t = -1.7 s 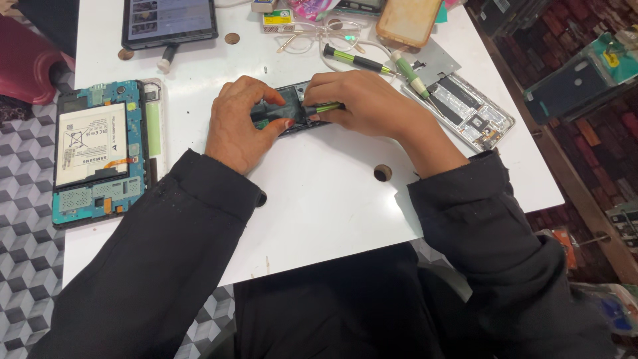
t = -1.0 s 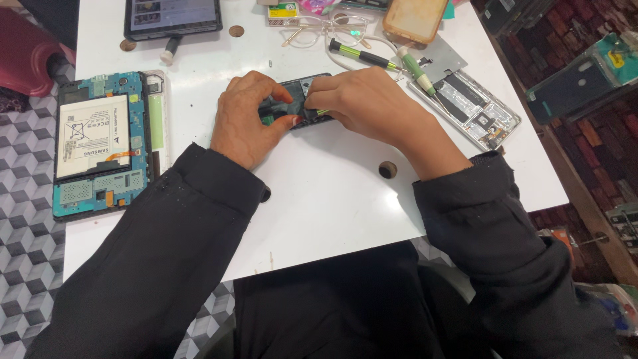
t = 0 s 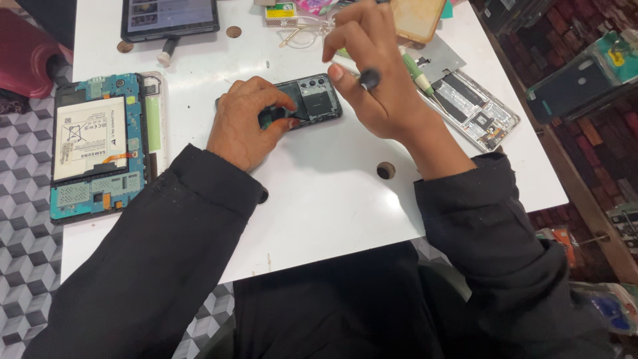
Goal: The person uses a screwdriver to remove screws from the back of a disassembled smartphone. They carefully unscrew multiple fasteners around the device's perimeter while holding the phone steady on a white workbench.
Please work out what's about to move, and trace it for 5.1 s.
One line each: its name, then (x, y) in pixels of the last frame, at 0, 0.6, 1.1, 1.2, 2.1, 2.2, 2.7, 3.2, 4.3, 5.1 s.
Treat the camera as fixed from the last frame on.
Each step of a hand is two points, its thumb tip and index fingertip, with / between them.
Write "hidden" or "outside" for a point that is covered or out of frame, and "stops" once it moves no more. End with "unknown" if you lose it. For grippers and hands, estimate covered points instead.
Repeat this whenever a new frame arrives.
green and black precision screwdriver: (363, 76) (339, 48) (333, 51) (330, 56) (323, 64) (321, 64) (307, 82) (314, 81) stops
left hand: (290, 126)/(290, 109) (292, 126)/(287, 109) (293, 128)/(293, 112) (293, 128)/(294, 112) (293, 130)/(292, 114) (293, 129)/(292, 115) (293, 128)/(292, 114) (292, 128)/(303, 115) (286, 125)/(305, 121) (287, 129)/(304, 122)
right hand: (334, 72)/(336, 60) (327, 52)/(349, 24) (327, 69)/outside (324, 75)/(357, 4) (315, 81)/(344, 6) (312, 83)/(339, 8) (299, 96)/(307, 43) (307, 100)/(316, 47) (313, 83)/(322, 52) (302, 97)/(328, 49)

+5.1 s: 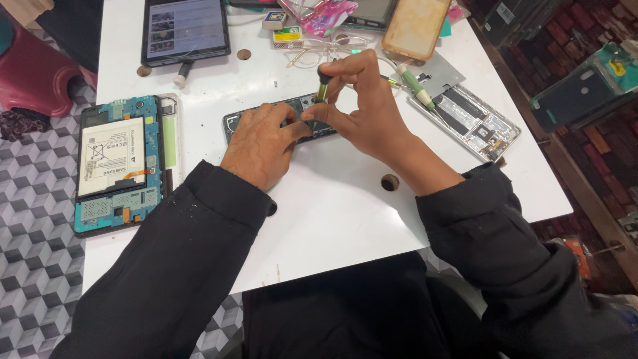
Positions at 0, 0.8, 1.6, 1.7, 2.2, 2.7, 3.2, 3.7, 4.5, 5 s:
green and black precision screwdriver: (320, 99) (320, 92) (320, 87) (319, 88) (320, 90) (322, 81) (324, 79) (326, 81) (326, 81) (320, 81)
black tablet with lit screen: (185, 27) (185, 27) (185, 27) (185, 27) (185, 27) (185, 27) (188, 18) stops
left hand: (293, 143)/(308, 136) (292, 145)/(309, 138) (292, 143)/(308, 136) (291, 143)/(307, 137) (284, 139)/(297, 133) (214, 46)/(111, 6) (229, 48)/(130, 6) (239, 54)/(142, 9) (223, 50)/(135, 18) (123, 28)/(100, 13)
right hand: (306, 113)/(330, 68) (306, 102)/(329, 60) (318, 92)/(335, 57) (324, 90)/(334, 57) (306, 97)/(334, 52) (310, 86)/(336, 40) (312, 86)/(339, 39) (313, 85)/(341, 38) (313, 85)/(339, 39) (321, 94)/(332, 46)

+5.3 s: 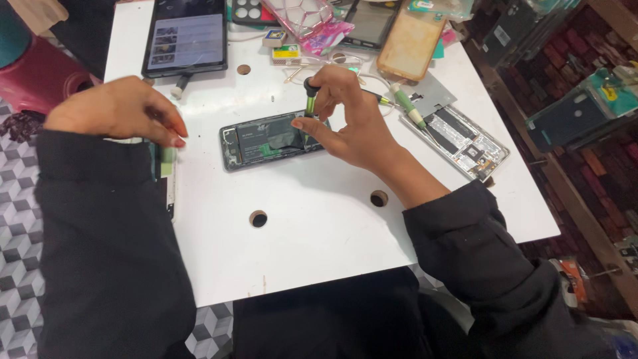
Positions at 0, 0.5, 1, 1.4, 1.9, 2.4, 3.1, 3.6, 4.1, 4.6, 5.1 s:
green and black precision screwdriver: (309, 113) (311, 110) (310, 111) (311, 109) (310, 109) (310, 106) (316, 108) (340, 84) (342, 112) (344, 120) (340, 107)
left hand: (182, 142)/(181, 132) (199, 142)/(194, 132) (187, 141)/(183, 126) (192, 139)/(186, 127) (195, 137)/(192, 127) (199, 127)/(195, 123) (303, 119)/(298, 120) (313, 125)/(308, 120) (315, 123)/(318, 118) (312, 134)/(312, 133) (308, 123)/(304, 124)
right hand: (296, 124)/(316, 80) (311, 119)/(322, 81) (313, 124)/(317, 75) (313, 123)/(323, 78) (312, 123)/(319, 75) (309, 118)/(318, 70) (307, 116)/(328, 75) (331, 78)/(366, 47) (321, 117)/(316, 106) (315, 129)/(317, 123) (318, 111)/(322, 105)

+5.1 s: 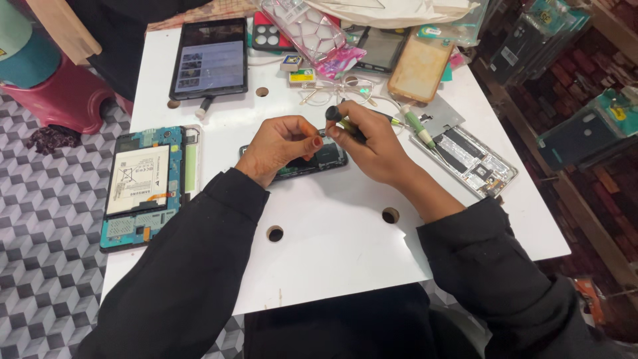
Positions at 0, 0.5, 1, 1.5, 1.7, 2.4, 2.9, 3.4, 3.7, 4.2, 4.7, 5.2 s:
green and black precision screwdriver: (350, 128) (342, 134) (344, 130) (345, 132) (346, 132) (344, 132) (336, 137) (337, 138) (337, 135) (342, 127) (346, 122) (349, 120)
right hand: (330, 131)/(333, 126) (326, 141)/(325, 130) (324, 137)/(325, 126) (324, 139)/(324, 126) (326, 137)/(327, 128) (323, 137)/(325, 126) (335, 140)/(324, 126) (340, 140)/(326, 125) (340, 138)/(330, 121) (344, 131)/(339, 112) (345, 122)/(344, 107) (345, 121)/(347, 103)

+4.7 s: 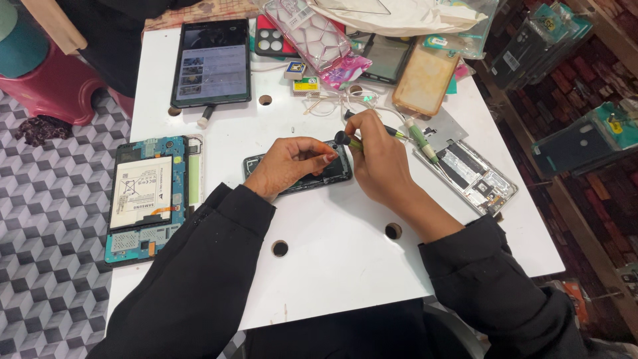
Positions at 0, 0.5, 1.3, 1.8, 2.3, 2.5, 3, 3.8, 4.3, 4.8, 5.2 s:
left hand: (330, 159)/(334, 155) (330, 159)/(335, 156) (331, 158)/(335, 155) (332, 160)/(336, 155) (331, 159)/(335, 156) (332, 159)/(336, 156) (330, 159)/(335, 156) (331, 160)/(335, 156) (331, 160)/(335, 157) (314, 146)/(317, 140) (314, 157)/(306, 146)
right hand: (354, 142)/(354, 130) (354, 141)/(356, 126) (340, 155)/(341, 145) (342, 155)/(343, 147) (338, 149)/(343, 147) (338, 148)/(344, 145) (340, 145)/(343, 146) (340, 146)/(343, 144) (340, 145)/(343, 145) (342, 141)/(344, 145) (340, 154)/(337, 148)

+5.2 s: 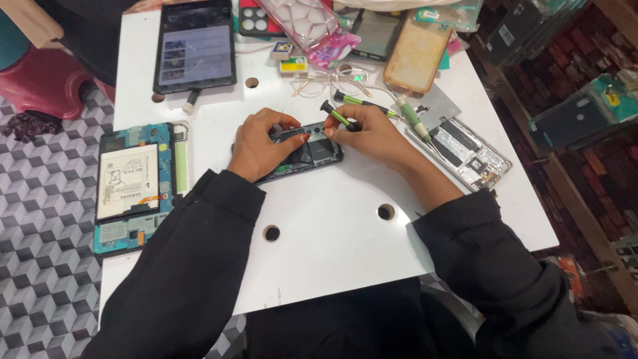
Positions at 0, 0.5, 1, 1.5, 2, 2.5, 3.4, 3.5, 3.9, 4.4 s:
green and black precision screwdriver: (343, 120) (331, 125) (331, 126) (332, 127) (327, 133) (323, 128) (334, 103) (335, 103) (334, 104) (330, 106)
right hand: (329, 136)/(326, 130) (317, 139)/(318, 132) (317, 145)/(317, 137) (317, 143)/(316, 138) (312, 147)/(317, 138) (318, 139)/(317, 135) (349, 103)/(356, 63) (350, 107)/(355, 65) (348, 106)/(350, 67) (341, 105)/(343, 71)

